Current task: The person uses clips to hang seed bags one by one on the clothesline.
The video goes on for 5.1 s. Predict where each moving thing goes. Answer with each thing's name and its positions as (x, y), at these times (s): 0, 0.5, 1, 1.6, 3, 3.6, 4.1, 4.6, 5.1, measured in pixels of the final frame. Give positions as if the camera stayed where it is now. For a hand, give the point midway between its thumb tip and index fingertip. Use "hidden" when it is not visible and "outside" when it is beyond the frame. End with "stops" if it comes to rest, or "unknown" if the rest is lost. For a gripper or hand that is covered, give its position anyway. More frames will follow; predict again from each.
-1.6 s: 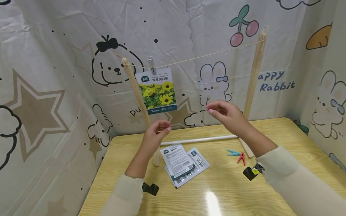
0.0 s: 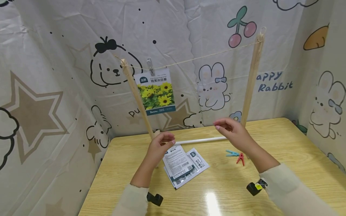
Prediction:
left hand: (174, 138) (175, 141) (176, 144) (179, 148) (179, 152) (181, 153) (181, 154) (185, 156) (187, 161)
right hand: (214, 125) (214, 130) (215, 135) (218, 139) (222, 145) (224, 146) (225, 147) stops

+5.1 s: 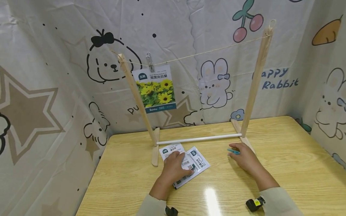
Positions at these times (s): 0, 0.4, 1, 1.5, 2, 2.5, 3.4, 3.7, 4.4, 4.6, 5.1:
lavender seed packet: (177, 159) (177, 159) (175, 159) (175, 158) (174, 158) (173, 156) (176, 151) (176, 149) (179, 147) stops
left hand: (188, 161) (188, 161) (187, 161) (185, 158) (184, 158) (181, 154) (180, 150) (178, 147) (176, 144) (175, 144) (175, 147)

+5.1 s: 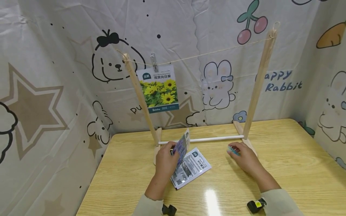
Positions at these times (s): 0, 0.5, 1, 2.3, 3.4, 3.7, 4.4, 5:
lavender seed packet: (182, 148) (182, 147) (183, 145) (188, 141) (189, 136) (190, 134) (190, 131) (192, 128)
blue clothespin: (233, 150) (231, 147) (231, 143) (230, 138) (227, 127) (227, 125) (227, 118) (230, 111)
left hand: (177, 147) (176, 148) (176, 147) (179, 143) (179, 139) (180, 137) (180, 134) (181, 131)
right hand: (226, 147) (226, 143) (228, 141) (227, 134) (225, 126) (226, 123) (226, 117) (229, 111)

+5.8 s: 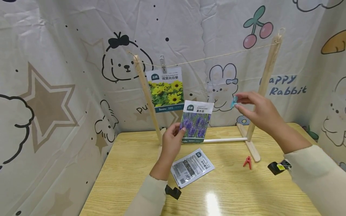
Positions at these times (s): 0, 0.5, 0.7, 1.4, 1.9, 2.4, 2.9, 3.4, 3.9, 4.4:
lavender seed packet: (196, 122) (196, 119) (195, 117) (195, 114) (195, 111) (196, 108) (197, 105) (196, 103) (197, 99) (196, 97)
blue clothespin: (234, 102) (230, 95) (228, 93) (225, 84) (222, 74) (219, 66) (216, 58) (214, 55) (209, 52) (205, 54)
left hand: (185, 126) (186, 122) (185, 121) (184, 116) (184, 114) (185, 112) (184, 108) (184, 106) (185, 104) (184, 102)
right hand: (234, 102) (229, 95) (227, 93) (225, 83) (223, 75) (221, 65) (218, 56) (217, 51) (211, 48) (206, 50)

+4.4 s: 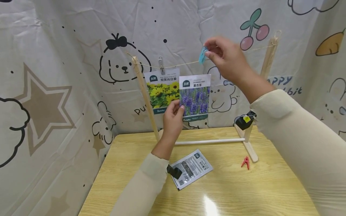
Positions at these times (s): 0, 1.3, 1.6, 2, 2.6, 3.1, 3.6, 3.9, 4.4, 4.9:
lavender seed packet: (195, 98) (197, 92) (197, 91) stops
blue clothespin: (203, 55) (200, 60) (201, 61) (200, 62) stops
right hand: (204, 52) (200, 55) (200, 55) (200, 56) (199, 57) (199, 59) (199, 60) (199, 59) (201, 58) (205, 57)

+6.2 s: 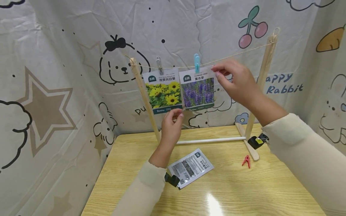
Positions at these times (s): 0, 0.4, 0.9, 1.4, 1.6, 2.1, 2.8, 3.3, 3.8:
left hand: (182, 112) (182, 115) (184, 118) (185, 121) (186, 123) (186, 126) (187, 131) (187, 133) (188, 135)
right hand: (213, 73) (215, 78) (218, 84) (221, 92) (223, 95) (224, 101) (227, 109) (228, 115) (226, 123)

